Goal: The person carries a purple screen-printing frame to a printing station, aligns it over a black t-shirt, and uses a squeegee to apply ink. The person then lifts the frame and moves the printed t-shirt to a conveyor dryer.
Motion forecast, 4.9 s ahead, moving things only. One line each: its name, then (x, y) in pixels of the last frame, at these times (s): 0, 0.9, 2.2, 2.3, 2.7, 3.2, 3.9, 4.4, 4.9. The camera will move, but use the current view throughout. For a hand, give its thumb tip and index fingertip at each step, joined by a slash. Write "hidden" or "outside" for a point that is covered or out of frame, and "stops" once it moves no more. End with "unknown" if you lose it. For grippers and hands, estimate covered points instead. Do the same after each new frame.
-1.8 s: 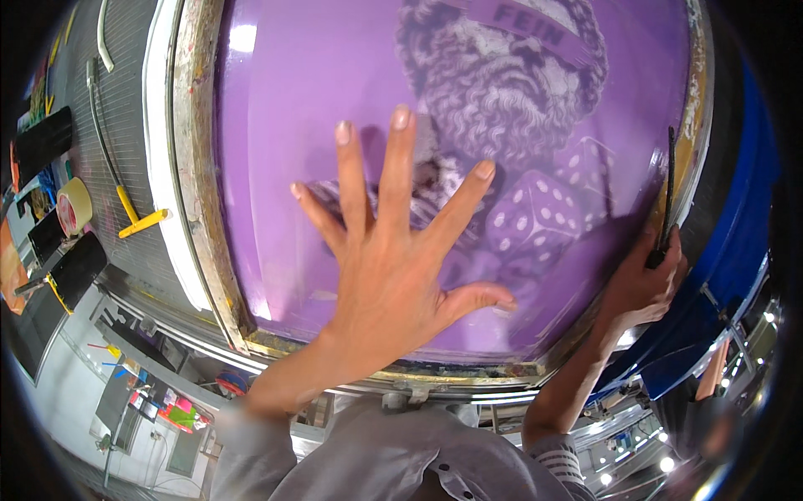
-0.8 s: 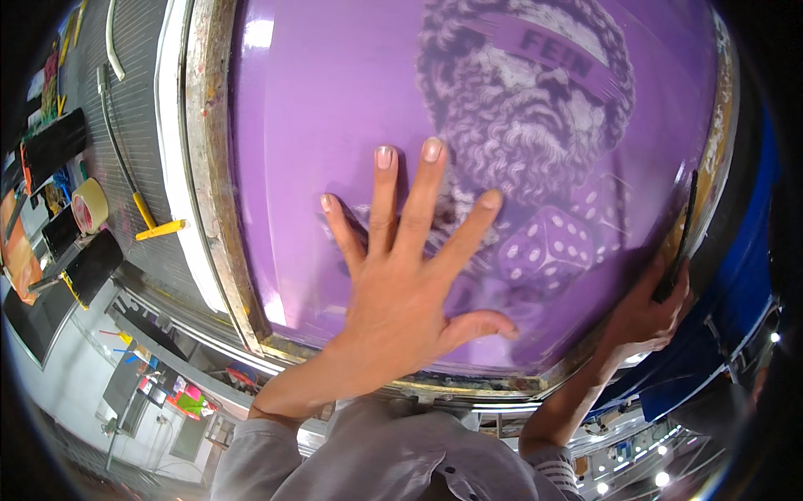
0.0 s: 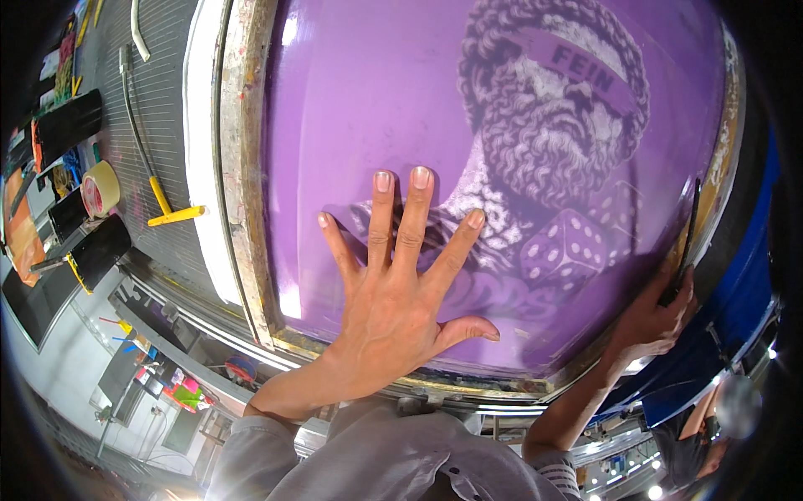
purple screen-printing frame: (502, 132) (512, 123) (571, 139) (572, 135) (552, 96) (563, 57) (555, 51) (533, 46) (524, 75)
screwdriver with orange handle: (685, 257) (678, 255) (676, 262) (676, 260) (677, 267) (675, 272) (671, 275) (676, 275) (677, 272)
right hand: (669, 263)/(689, 265) (665, 258)/(686, 260) (658, 264)/(681, 265) (658, 263)/(683, 263) (657, 266)/(682, 266) (656, 272)/(681, 272) stops

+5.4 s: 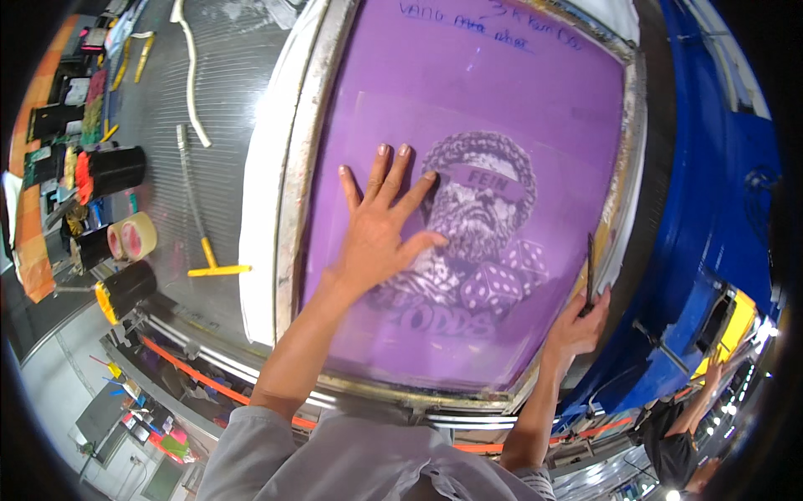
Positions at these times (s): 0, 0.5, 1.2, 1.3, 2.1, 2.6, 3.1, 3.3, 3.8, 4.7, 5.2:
purple screen-printing frame: (474, 182) (458, 178) (460, 212) stops
T-wrench with yellow handle: (194, 207) (216, 173) (191, 365) (195, 363) (303, 420) (324, 458) outside outside (360, 498) (371, 493) outside
screwdriver with orange handle: (590, 282) (591, 306) (225, 261) (206, 289) stops
left hand: (443, 235)/(429, 173) (226, 199)/(215, 188) (194, 370)/(202, 366) (195, 364)/(202, 363) (302, 425)/(320, 409) (314, 468)/(304, 443) outside outside outside/(365, 487) (387, 499)/(376, 482) outside
right hand: (586, 291)/(607, 286) (579, 297)/(582, 291) (226, 267)/(242, 252) (224, 342)/(230, 320) (596, 460)/(605, 449) unknown

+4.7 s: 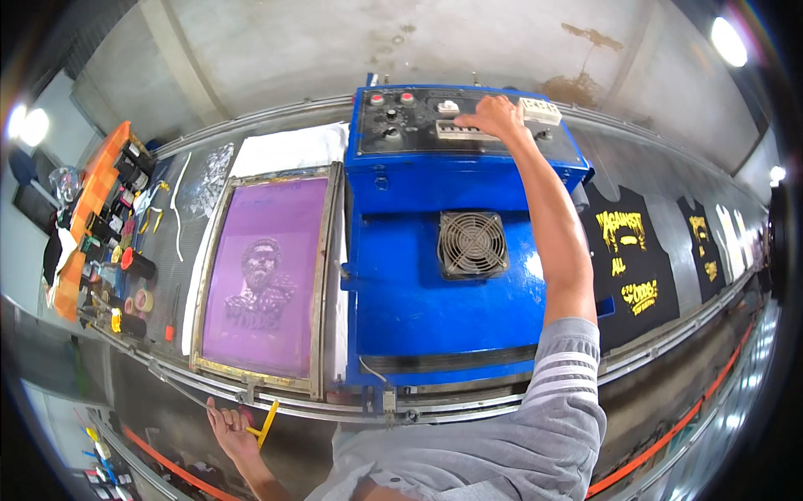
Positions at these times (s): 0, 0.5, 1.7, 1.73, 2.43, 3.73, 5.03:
T-wrench with yellow handle: (205, 407) (205, 456) (245, 407) (242, 408) (378, 433) (487, 490) (570, 438)
left hand: (209, 409)/(208, 397) (212, 458)/(208, 446) (243, 409)/(251, 405) (241, 409)/(249, 406) (376, 441)/(387, 438) (473, 456)/(482, 445) (568, 323)/(562, 319)
right hand: (454, 120)/(480, 114) (382, 105)/(391, 102) (332, 443)/(343, 442) (328, 443)/(338, 441) (452, 466)/(431, 457) outside (562, 462)/(560, 464)

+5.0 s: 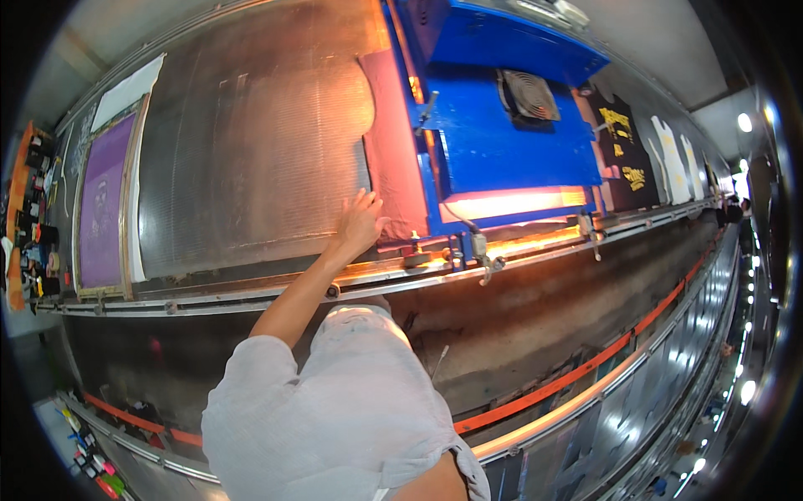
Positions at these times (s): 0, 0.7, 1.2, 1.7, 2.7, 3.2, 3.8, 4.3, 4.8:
T-wrench with yellow handle: (438, 367) (455, 365) (489, 344) (518, 323) (499, 324) (501, 312) (525, 308) (507, 294) (473, 296)
left hand: (385, 212)/(379, 207) (344, 151)/(339, 151) (333, 156)/(323, 150) (372, 166)/(346, 150) (391, 216)/(368, 198) (386, 207)/(370, 195) (376, 253)/(348, 252) (395, 369)/(385, 370) (358, 381)/(357, 379)
right hand: (427, 395)/(423, 396) (448, 379)/(445, 382) (483, 357)/(481, 361) (509, 337)/(508, 340) (496, 336)/(495, 340) (496, 333)/(496, 337) (520, 317)/(521, 320) (501, 297)/(505, 300) (468, 304)/(474, 304)

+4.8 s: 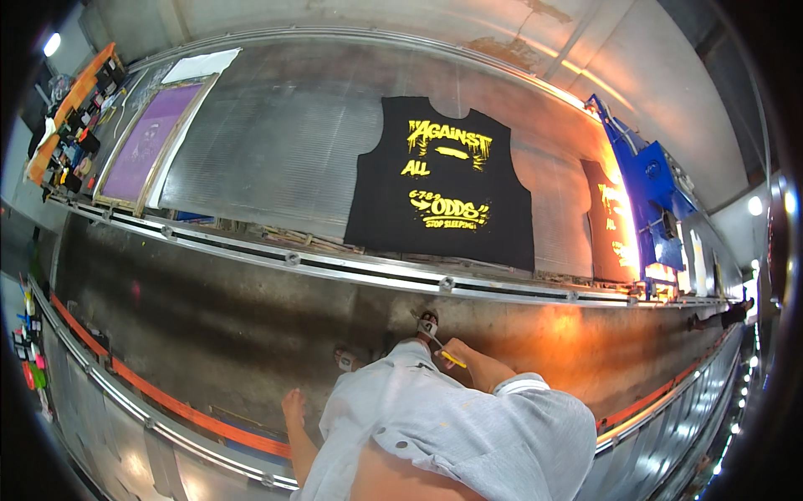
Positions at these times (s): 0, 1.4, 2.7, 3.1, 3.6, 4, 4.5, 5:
T-wrench with yellow handle: (442, 348) (106, 188) (93, 179) (90, 188) (96, 185) (104, 188) (95, 183) (99, 181)
left hand: (300, 389)/(300, 388) (110, 220)/(110, 212) (96, 152)/(99, 153) (99, 165)/(100, 167) (81, 176)/(89, 174) (89, 182)/(97, 183) (100, 151)/(103, 151) (104, 158)/(107, 158)
right hand: (434, 354)/(441, 357) (106, 178)/(112, 181) (91, 184)/(98, 185) (89, 190)/(94, 194) (94, 180)/(98, 185) stops

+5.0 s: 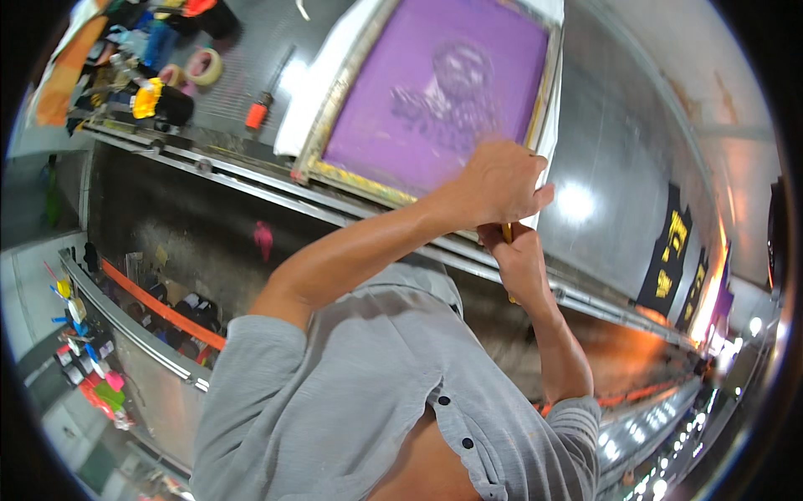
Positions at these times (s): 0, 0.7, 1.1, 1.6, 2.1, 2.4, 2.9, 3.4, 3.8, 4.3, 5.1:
T-wrench with yellow handle: (507, 232) (616, 218) (531, 136) (545, 139) (549, 140) (548, 145) (552, 148) (555, 149) (554, 149) (554, 153) (547, 159)
left hand: (539, 185)/(525, 173) (295, 130)/(295, 131) (341, 103)/(317, 83) (345, 90)/(330, 75) (340, 94)/(327, 75) (335, 103)/(325, 78) (413, 118)/(408, 89) (462, 133)/(448, 99) (459, 132)/(446, 98) (458, 133)/(449, 98) (464, 145)/(461, 110)
right hand: (486, 228)/(481, 231) (596, 257)/(581, 237) (515, 154)/(531, 166) (527, 157)/(533, 167) (528, 161)/(534, 170) (530, 164)/(537, 171) (530, 167)/(535, 174) (531, 166)/(537, 176) (531, 168)/(535, 177) (531, 173)/(535, 179) (524, 174)/(532, 179)

